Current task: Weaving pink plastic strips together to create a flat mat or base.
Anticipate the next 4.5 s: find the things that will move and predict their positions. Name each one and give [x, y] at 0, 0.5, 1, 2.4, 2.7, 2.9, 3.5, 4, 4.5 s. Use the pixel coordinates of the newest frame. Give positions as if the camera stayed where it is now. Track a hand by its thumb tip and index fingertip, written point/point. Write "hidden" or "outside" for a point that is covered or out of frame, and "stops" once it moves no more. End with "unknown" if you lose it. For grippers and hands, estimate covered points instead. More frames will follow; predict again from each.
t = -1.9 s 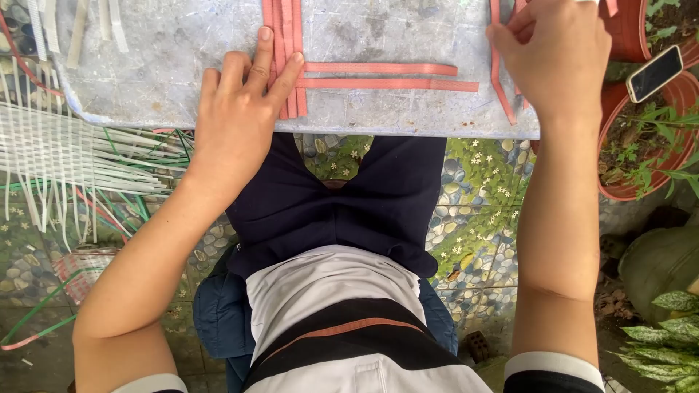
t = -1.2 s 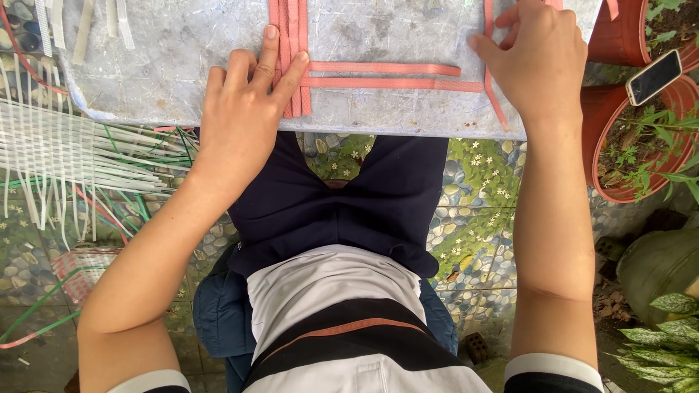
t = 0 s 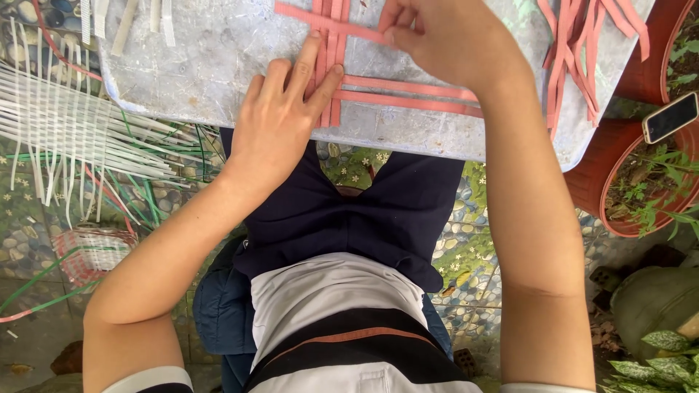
pink plastic strip: [369, 34] [384, 63] [379, 64] [388, 65] [388, 65] [388, 65] [357, 66] [358, 65] [366, 29]
left hand: [285, 97]/[334, 66] [268, 86]/[338, 66] [316, 85]/[296, 26] [312, 93]/[341, 71] stops
right hand: [391, 36]/[388, 38] [404, 61]/[406, 62] [401, 64]/[398, 51] [413, 37]/[438, 45] [442, 31]/[466, 55] [396, 63]/[408, 50] [372, 62]/[373, 63] [374, 59]/[376, 60] [380, 39]/[382, 41]

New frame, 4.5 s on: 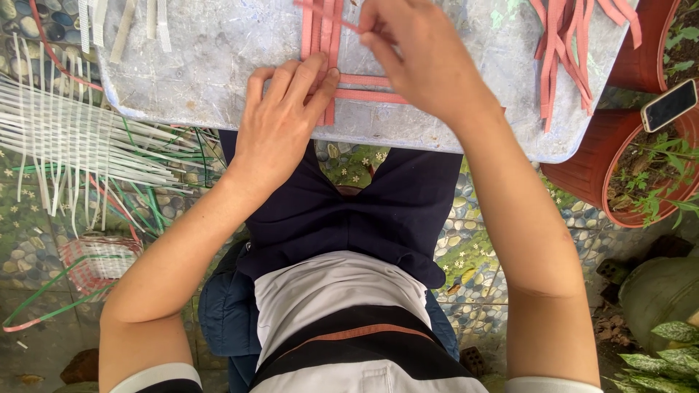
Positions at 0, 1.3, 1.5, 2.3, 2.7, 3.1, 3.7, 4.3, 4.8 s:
pink plastic strip: [352, 26] [505, 76] [490, 73] [485, 90] [482, 88] [482, 81] [453, 55] [436, 60] [429, 67]
left hand: [305, 97]/[330, 74] [299, 98]/[327, 90] [296, 99]/[328, 88] [298, 99]/[326, 89] [296, 98]/[326, 90] [297, 99]/[327, 82] stops
right hand: [368, 36]/[369, 37] [397, 42]/[399, 55] [378, 39]/[389, 57] [379, 42]/[395, 61] [378, 43]/[393, 61] [370, 38]/[383, 54] [350, 33]/[350, 30] [349, 57]/[348, 47] [342, 55]/[336, 58]

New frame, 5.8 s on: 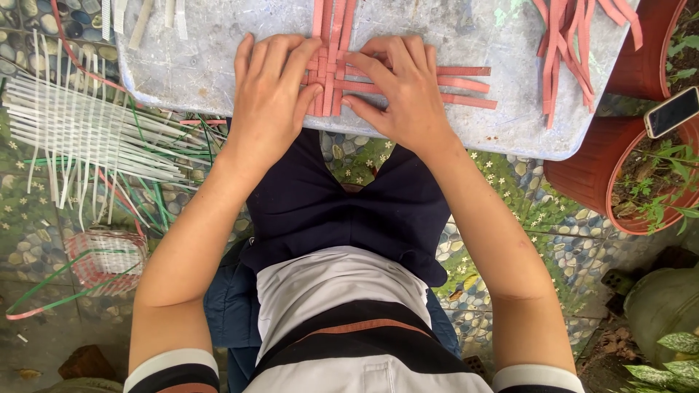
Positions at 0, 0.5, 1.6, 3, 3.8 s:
pink plastic strip: [441, 70] [440, 68] [402, 64] [429, 64] [440, 64]
left hand: [316, 85]/[318, 44] [318, 83]/[320, 46] [319, 81]/[322, 47] [413, 50]/[426, 57] [401, 53]/[428, 62]
right hand: [340, 91]/[347, 58] [332, 101]/[340, 70] [366, 115]/[364, 100] [463, 63]/[462, 64] [458, 64]/[446, 65]

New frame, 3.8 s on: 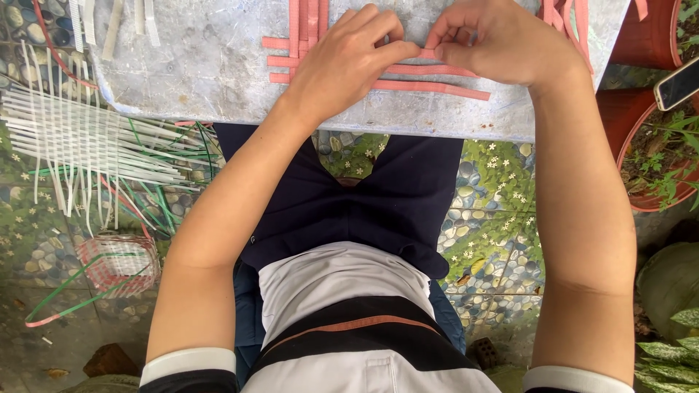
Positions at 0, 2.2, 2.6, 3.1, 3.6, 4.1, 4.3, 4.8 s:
pink plastic strip: [424, 52] [354, 53] [354, 53] [358, 46] [358, 48] [355, 50] stops
left hand: [381, 45]/[409, 53] [208, 11]/[222, 27] [299, 92]/[284, 37] [290, 91]/[280, 49] [299, 99]/[275, 32] [300, 100]/[275, 33] [297, 97]/[272, 51] [300, 95]/[278, 46]
right hand: [443, 52]/[430, 53] [451, 53]/[459, 11] [319, 109]/[323, 53] [305, 90]/[310, 40] [299, 99]/[314, 40] [294, 114]/[309, 30] [293, 112]/[316, 41] [317, 71]/[316, 54]

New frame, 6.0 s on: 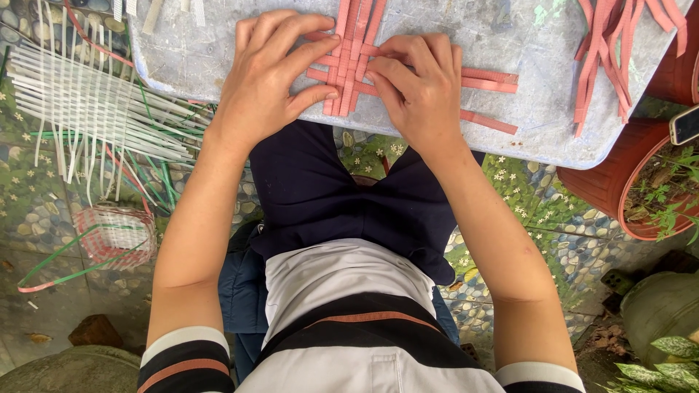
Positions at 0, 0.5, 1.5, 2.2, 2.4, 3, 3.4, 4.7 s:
left hand: [345, 94]/[334, 45] [345, 93]/[334, 44] [343, 94]/[332, 46] [343, 95]/[333, 47] [342, 94]/[332, 47] [344, 95]/[334, 46] [342, 97]/[334, 42] [347, 101]/[316, 24]
right hand: [369, 62]/[371, 68] [351, 85]/[362, 67] [339, 113]/[356, 71] [358, 78]/[359, 69] [360, 84]/[358, 67] [362, 90]/[360, 59] [358, 90]/[361, 59] [366, 79]/[374, 71]

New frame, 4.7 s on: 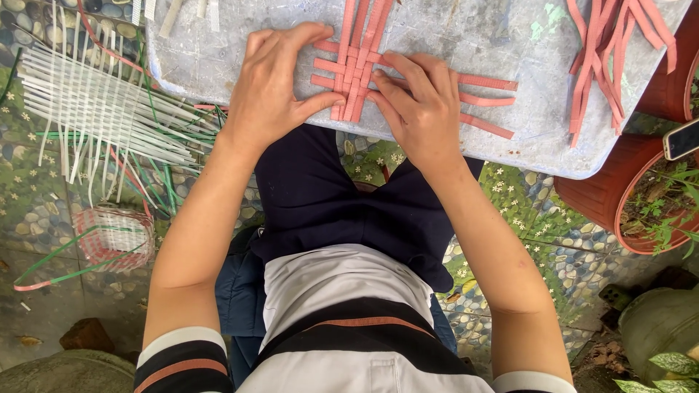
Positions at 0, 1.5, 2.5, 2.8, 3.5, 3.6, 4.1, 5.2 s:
left hand: [352, 105]/[326, 31] [349, 93]/[319, 69] [338, 79]/[319, 65] [334, 74]/[320, 58] [347, 91]/[321, 61] [348, 91]/[320, 62] [346, 95]/[320, 63] [347, 92]/[340, 57]

